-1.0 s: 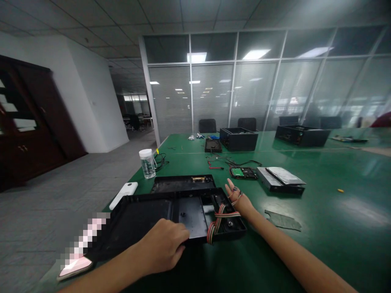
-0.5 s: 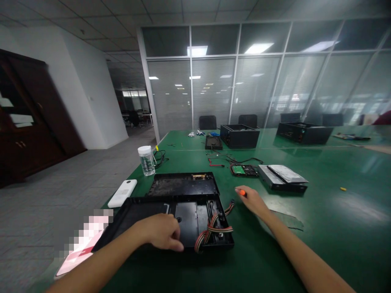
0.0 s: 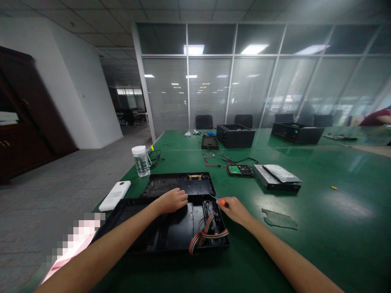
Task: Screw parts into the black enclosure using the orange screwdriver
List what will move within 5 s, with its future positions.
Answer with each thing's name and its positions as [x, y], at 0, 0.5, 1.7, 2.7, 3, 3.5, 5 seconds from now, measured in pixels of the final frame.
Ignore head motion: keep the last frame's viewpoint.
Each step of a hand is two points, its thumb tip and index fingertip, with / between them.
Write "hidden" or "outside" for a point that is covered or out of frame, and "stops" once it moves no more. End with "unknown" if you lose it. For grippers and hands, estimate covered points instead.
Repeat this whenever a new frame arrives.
orange screwdriver: [222, 203] [227, 196] [231, 189] [222, 196] [220, 196] [209, 189] [244, 176]
left hand: [184, 203]/[183, 205] [205, 200]/[203, 200] [203, 204]/[206, 205] [204, 204]/[205, 204] [203, 204]/[205, 203] [203, 204]/[204, 204] [200, 201]/[203, 201]
right hand: [219, 203]/[221, 210] [224, 198]/[226, 204] [234, 196]/[235, 191] [234, 189]/[232, 192] [229, 188]/[229, 192] [204, 178]/[214, 181] [242, 183]/[241, 182]

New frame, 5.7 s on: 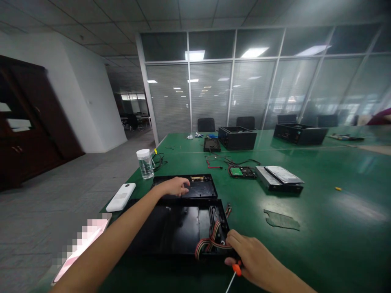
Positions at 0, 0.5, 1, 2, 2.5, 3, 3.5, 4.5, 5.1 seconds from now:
black enclosure panel with ribbon cables: [171, 229] [182, 232] [178, 215] [172, 188] stops
black enclosure panel with small circuit board: [185, 187] [180, 184] [172, 220] [170, 227] stops
orange screwdriver: [236, 269] [250, 262] [244, 236] [237, 203] [236, 204] [237, 202] [230, 191] [224, 200] [212, 192]
left hand: [188, 196]/[190, 191] [187, 199]/[189, 196] [179, 254]/[181, 252] [205, 212]/[206, 211] [207, 205]/[207, 208] [208, 209]/[207, 210] [206, 208]/[208, 206] stops
right hand: [233, 261]/[229, 252] [243, 250]/[243, 249] unknown

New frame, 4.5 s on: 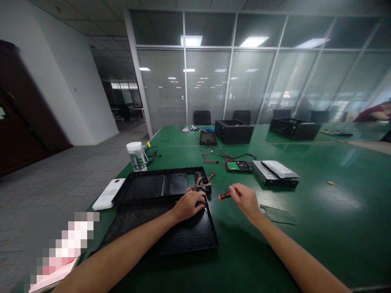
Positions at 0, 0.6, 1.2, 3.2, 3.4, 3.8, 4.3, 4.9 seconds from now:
black enclosure panel with ribbon cables: [164, 185] [164, 185] [164, 185] [164, 196] [164, 222] [162, 228] [158, 220] [158, 220]
black enclosure panel with small circuit board: [162, 228] [162, 228] [162, 228] hidden [174, 179] stops
orange screwdriver: [222, 197] [210, 190] [207, 191] hidden [205, 197] [228, 194] [226, 191] [223, 195]
left hand: [204, 206]/[205, 202] [205, 207]/[205, 202] [204, 207]/[206, 200] [174, 231]/[171, 225] [170, 264]/[169, 258] [166, 270]/[170, 263] [174, 203]/[176, 201] [202, 196]/[205, 194]
right hand: [230, 188]/[230, 193] [205, 180]/[217, 180] [201, 179]/[213, 181] unknown

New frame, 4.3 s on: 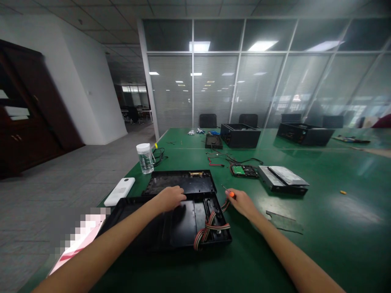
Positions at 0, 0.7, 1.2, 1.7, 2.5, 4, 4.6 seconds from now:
orange screwdriver: [232, 195] [228, 199] [236, 190] [235, 190] [224, 192] [211, 186] [235, 177]
left hand: [180, 204]/[183, 202] [207, 198]/[210, 197] [208, 199]/[210, 201] stops
right hand: [229, 194]/[226, 196] [226, 201]/[228, 206] [232, 193]/[235, 195] [245, 181]/[243, 183] [231, 187]/[232, 187] [206, 175]/[215, 175] [244, 182]/[238, 184]

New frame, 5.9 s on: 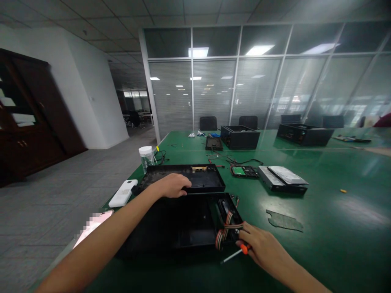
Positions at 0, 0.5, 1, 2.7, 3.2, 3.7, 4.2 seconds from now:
black enclosure panel with ribbon cables: [176, 223] [173, 184] [173, 188] stops
black enclosure panel with small circuit board: [180, 180] [177, 215] [174, 227] stops
orange screwdriver: [244, 248] [239, 215] [236, 193] [241, 188] [241, 189] [235, 181] [228, 196]
left hand: [186, 196]/[187, 193] [180, 247]/[181, 243] [184, 254]/[183, 245] [212, 205]/[213, 207] [214, 204]/[215, 209] [214, 208]/[214, 210] [211, 207]/[213, 205]
right hand: [241, 243]/[238, 244] [221, 199]/[214, 194] [234, 191]/[230, 188] [239, 186]/[238, 190] [238, 186]/[239, 190] [236, 188]/[237, 184] [235, 186]/[236, 189]

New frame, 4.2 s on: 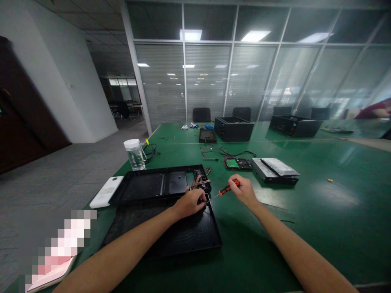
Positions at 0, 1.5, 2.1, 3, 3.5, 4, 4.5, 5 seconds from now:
black enclosure panel with ribbon cables: [162, 184] [162, 184] [162, 184] [162, 185] [158, 177] [160, 226] [158, 224] [160, 222]
black enclosure panel with small circuit board: [164, 227] [164, 227] [164, 227] [170, 240] [169, 220] [174, 178] stops
orange screwdriver: [222, 192] [207, 191] [236, 176] [239, 289] [217, 238] [226, 204] [231, 182] [220, 187]
left hand: [204, 204]/[206, 202] [204, 206]/[204, 203] [204, 206]/[205, 206] [173, 203]/[173, 198] [179, 203]/[176, 199] [172, 273]/[171, 270] [178, 251]/[171, 244] [190, 215]/[190, 217]
right hand: [230, 182]/[230, 185] [201, 183]/[211, 181] [247, 173]/[245, 180] [248, 277]/[238, 275] [223, 238]/[217, 233] [217, 193]/[215, 186] [228, 185]/[229, 189] [217, 191]/[220, 198]

